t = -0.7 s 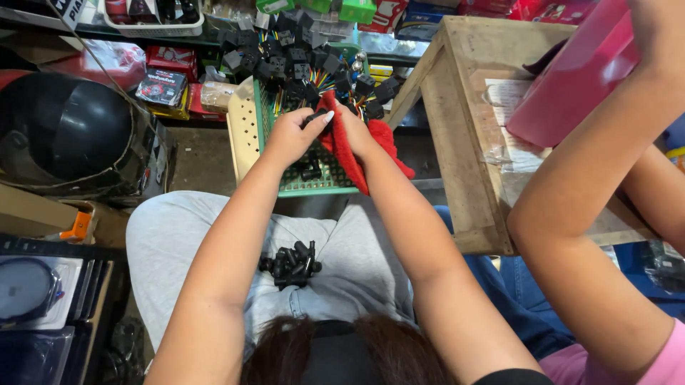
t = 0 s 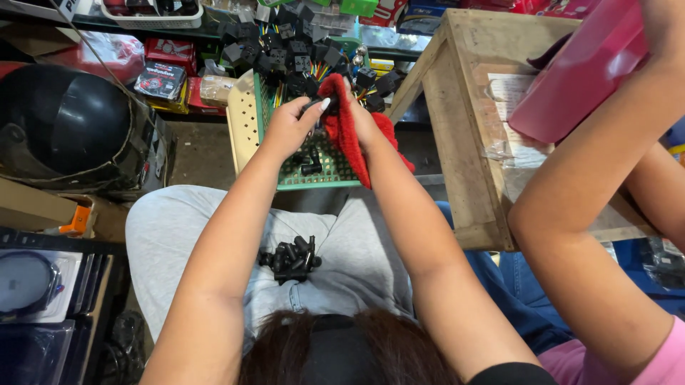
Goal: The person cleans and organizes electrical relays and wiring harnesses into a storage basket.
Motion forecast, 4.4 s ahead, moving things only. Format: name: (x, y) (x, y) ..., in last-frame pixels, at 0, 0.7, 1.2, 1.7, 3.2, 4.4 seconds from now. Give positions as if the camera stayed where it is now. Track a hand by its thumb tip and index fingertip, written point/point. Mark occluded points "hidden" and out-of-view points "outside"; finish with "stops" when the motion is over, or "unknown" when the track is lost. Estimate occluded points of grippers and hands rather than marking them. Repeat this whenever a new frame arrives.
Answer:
left hand: (323, 105)/(316, 121) (310, 93)/(312, 117) (301, 95)/(305, 115) (307, 98)/(308, 122) (324, 126)/(317, 114) (322, 127)/(318, 109)
right hand: (347, 82)/(322, 98) (336, 89)/(317, 96) (332, 91)/(314, 89) (334, 81)/(321, 105) (321, 96)/(323, 79) (314, 96)/(321, 80)

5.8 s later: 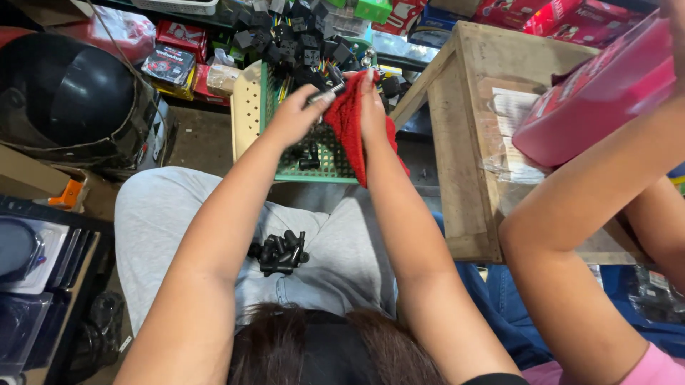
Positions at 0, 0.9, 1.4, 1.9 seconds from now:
black elbow-shaped plug cap: (322, 96) (325, 106) (323, 110) (325, 113)
left hand: (329, 99)/(327, 96) (337, 117)/(326, 112) (337, 120)/(324, 119) (337, 123)/(328, 118)
right hand: (373, 75)/(347, 74) (345, 83)/(346, 77) (334, 88)/(342, 79) (339, 87)/(341, 82)

